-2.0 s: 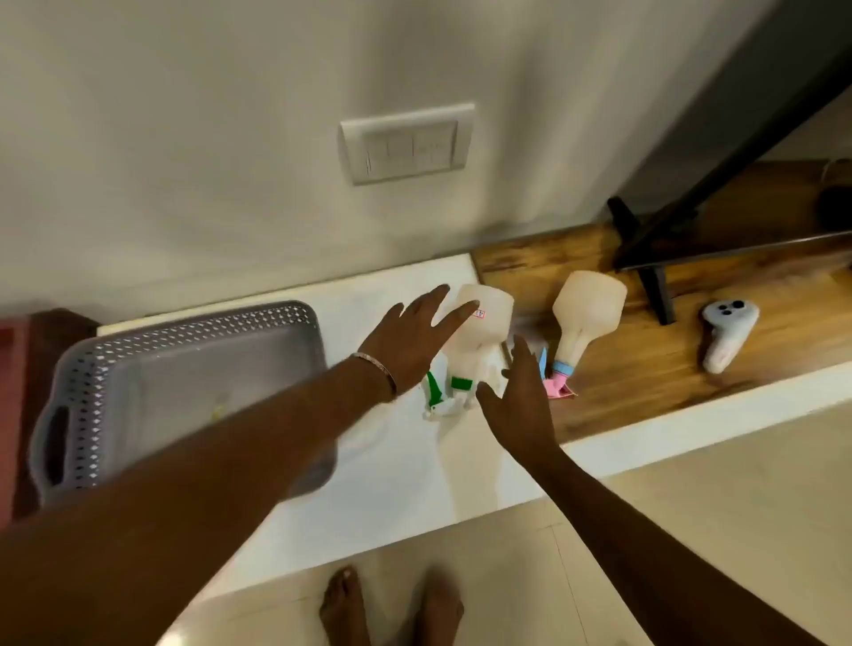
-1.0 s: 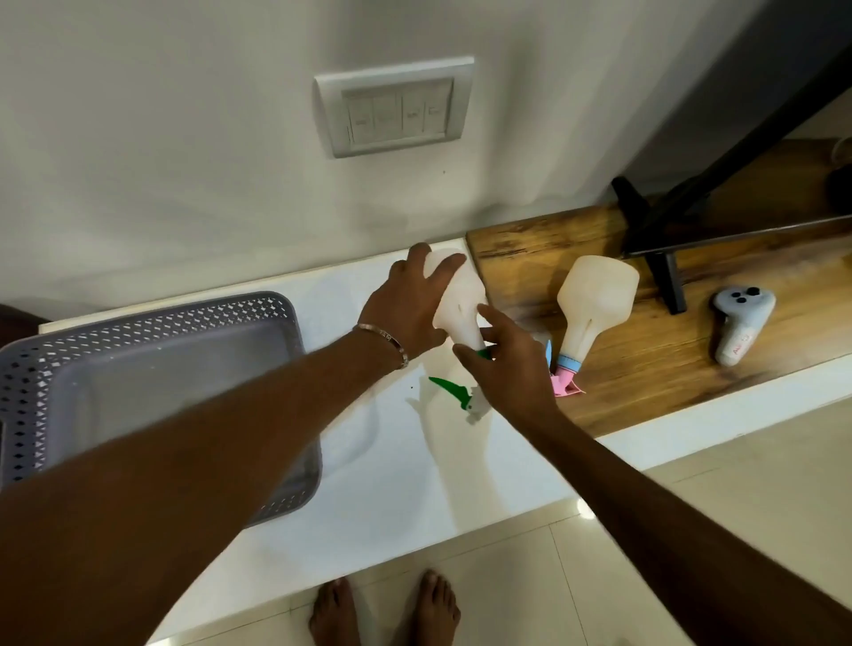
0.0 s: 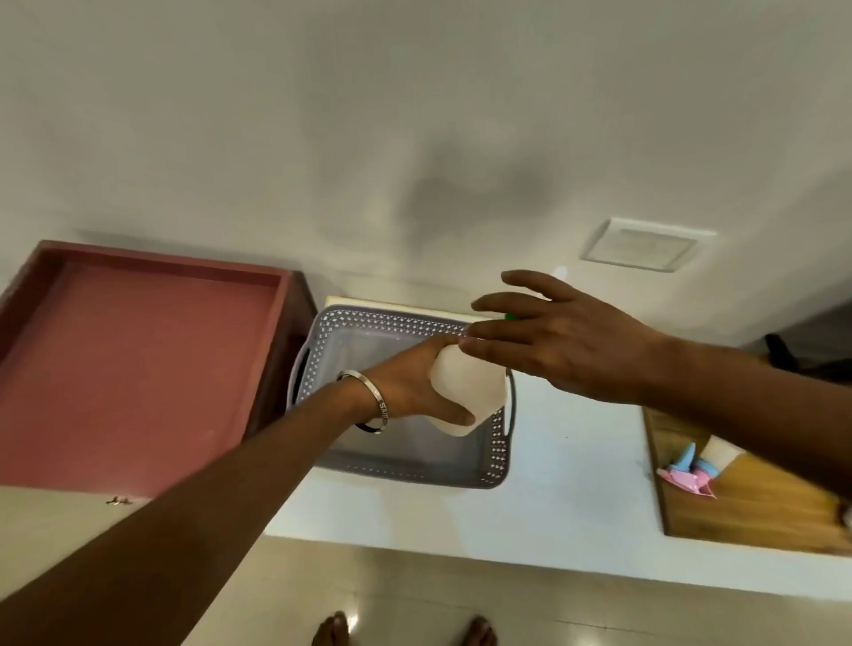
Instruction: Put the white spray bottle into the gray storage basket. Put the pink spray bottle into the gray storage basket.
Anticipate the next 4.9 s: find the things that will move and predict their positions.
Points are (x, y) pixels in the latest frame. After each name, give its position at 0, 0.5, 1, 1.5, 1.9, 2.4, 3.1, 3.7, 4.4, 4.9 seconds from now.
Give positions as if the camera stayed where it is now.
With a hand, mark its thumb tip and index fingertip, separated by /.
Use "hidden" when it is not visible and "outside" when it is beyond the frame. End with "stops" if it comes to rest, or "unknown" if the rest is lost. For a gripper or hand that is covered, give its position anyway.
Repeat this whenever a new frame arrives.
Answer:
white spray bottle with green collar: (473, 381) (357, 347) (357, 404) (347, 415) stops
spray bottle with pink head and blue collar: (712, 459) (712, 459) (712, 459) (712, 459) (712, 459) (712, 459) (712, 459) (712, 459) (724, 438) (748, 435)
left hand: (475, 417)/(475, 344) (358, 403)/(340, 329) (339, 440)/(349, 376) (330, 437)/(340, 386) (331, 444)/(336, 387) (314, 460)/(297, 391) (601, 488)/(591, 404) (745, 476)/(737, 413) (723, 437)/(710, 447) (735, 436)/(756, 433)
right hand: (518, 334)/(470, 330) (330, 381)/(370, 340) (335, 439)/(363, 385) (323, 445)/(350, 392) (324, 454)/(353, 390) (352, 462)/(384, 387) (621, 467)/(673, 404) (742, 483)/(776, 413) (730, 465)/(747, 404) (744, 455)/(783, 412)

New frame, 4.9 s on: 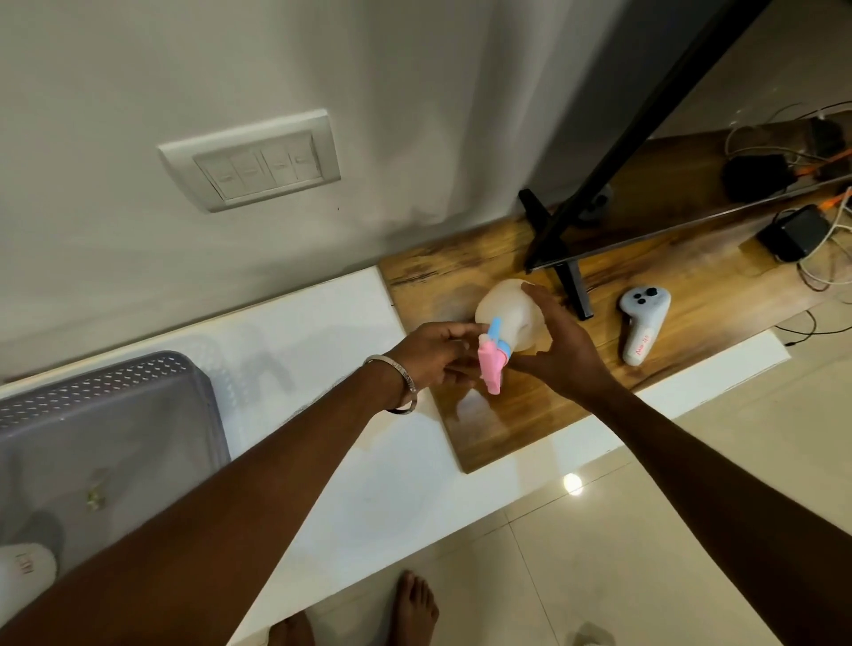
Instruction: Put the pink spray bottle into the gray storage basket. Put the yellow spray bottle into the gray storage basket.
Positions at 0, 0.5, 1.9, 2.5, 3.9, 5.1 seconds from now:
spray bottle with pink head and blue collar: (507, 326) (443, 319) outside outside outside outside
left hand: (473, 349)/(492, 335) (447, 333)/(452, 291) outside outside outside outside
right hand: (500, 357)/(525, 288) (444, 334)/(470, 274) outside outside outside outside

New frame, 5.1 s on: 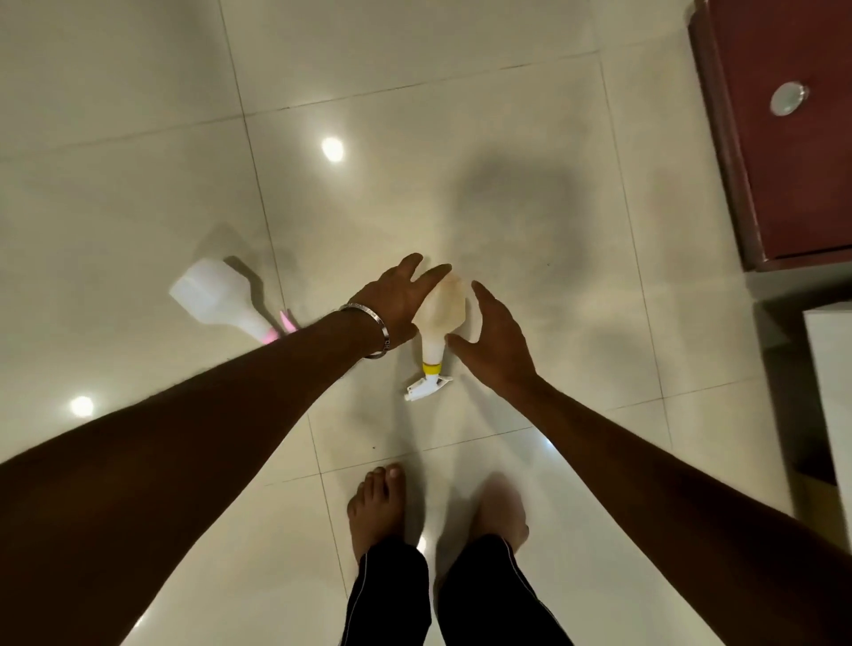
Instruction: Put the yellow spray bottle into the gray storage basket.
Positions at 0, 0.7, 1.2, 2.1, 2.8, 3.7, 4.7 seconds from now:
spray bottle with white head and yellow collar: (438, 320) (437, 315) (550, 265) hidden hidden outside hidden
left hand: (409, 329)/(443, 263) (404, 324)/(438, 247) (408, 508)/(414, 469) unknown
right hand: (446, 338)/(474, 286) (442, 291)/(464, 274) (738, 173)/(587, 251) unknown

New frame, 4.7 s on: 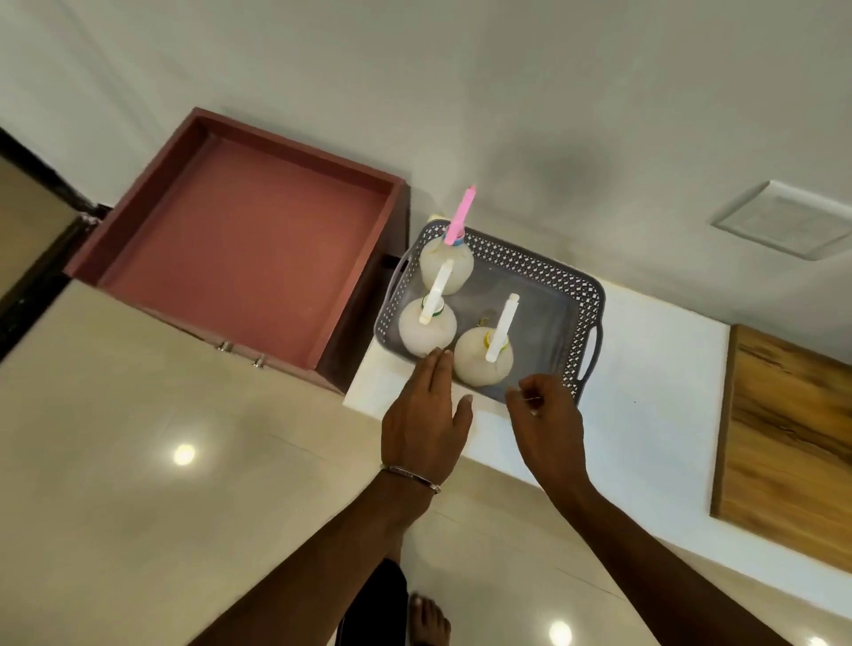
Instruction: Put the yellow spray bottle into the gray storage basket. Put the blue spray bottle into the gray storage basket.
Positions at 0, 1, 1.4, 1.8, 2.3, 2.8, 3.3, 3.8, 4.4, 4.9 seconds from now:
spray bottle with blue head and pink collar: outside outside outside outside outside outside outside outside outside (329, 526)
left hand: (469, 395)/(444, 350) outside outside outside outside outside outside outside outside (247, 568)/(329, 525)
right hand: (513, 391)/(520, 388) outside outside outside outside outside outside outside outside outside/(318, 508)

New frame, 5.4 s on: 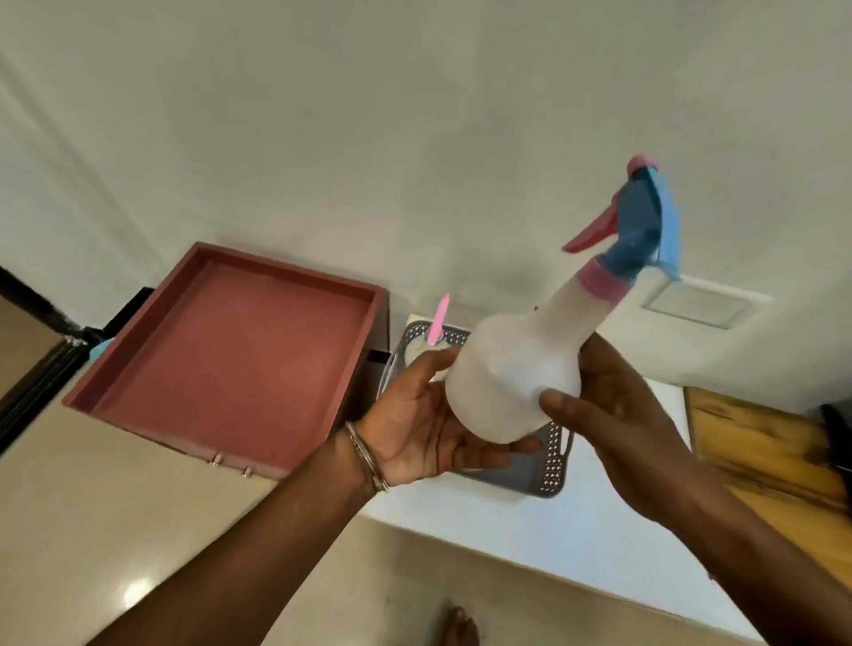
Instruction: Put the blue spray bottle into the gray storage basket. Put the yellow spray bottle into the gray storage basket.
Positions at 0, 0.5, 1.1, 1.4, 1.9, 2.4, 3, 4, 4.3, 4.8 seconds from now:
spray bottle with blue head and pink collar: (532, 357) (541, 270) (497, 360) (490, 364) (487, 369) (486, 369) (486, 366) (489, 374) stops
left hand: (471, 353)/(528, 388) (503, 243)/(505, 251) (485, 334)/(483, 343) (476, 343)/(474, 351) (474, 352)/(474, 361) (480, 352)/(473, 358) (485, 348)/(477, 357) (589, 551)/(594, 487) outside outside
right hand: (542, 394)/(542, 319) (531, 290)/(557, 247) (489, 377)/(507, 339) (483, 387)/(499, 345) (482, 390)/(498, 352) (480, 389)/(496, 349) (494, 393)/(506, 353) (622, 632)/(647, 576) outside outside

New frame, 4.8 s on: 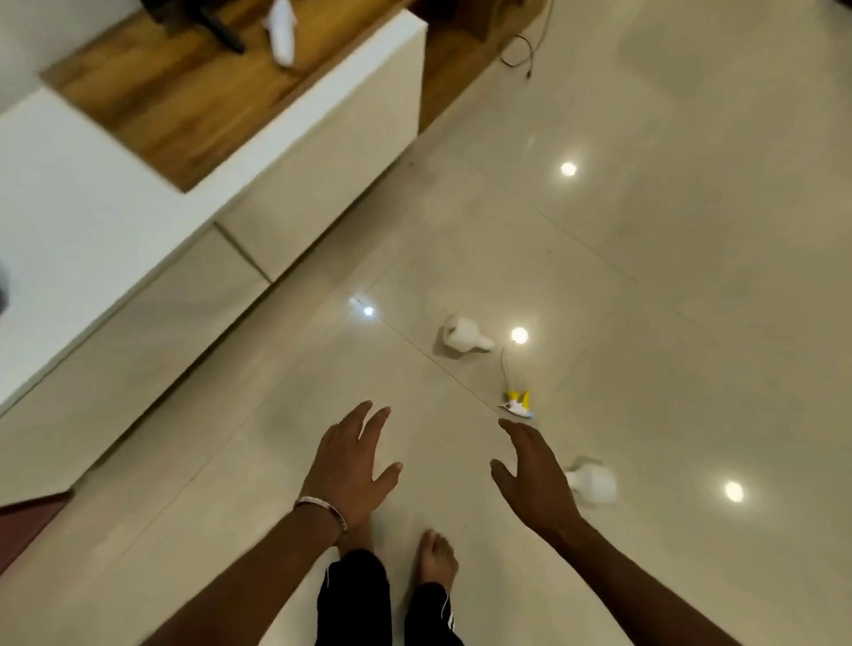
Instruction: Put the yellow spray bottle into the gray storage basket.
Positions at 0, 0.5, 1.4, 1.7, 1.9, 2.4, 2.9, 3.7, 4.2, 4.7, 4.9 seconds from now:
spray bottle with yellow nozzle and yellow collar: (588, 482) (588, 482) (579, 477) (590, 468) (587, 444) (552, 354) (420, 267) outside outside outside outside
left hand: (399, 463)/(385, 407) (535, 468)/(526, 423) (575, 488)/(573, 484) (573, 473)/(577, 462) (572, 446)/(573, 432) (541, 373)/(544, 334) (416, 297)/(399, 245) outside outside outside outside
right hand: (495, 464)/(502, 423) (582, 494)/(602, 467) (581, 495)/(599, 462) (582, 478)/(607, 461) (580, 452)/(602, 436) (549, 369)/(568, 334) (422, 291)/(435, 241) outside outside outside outside

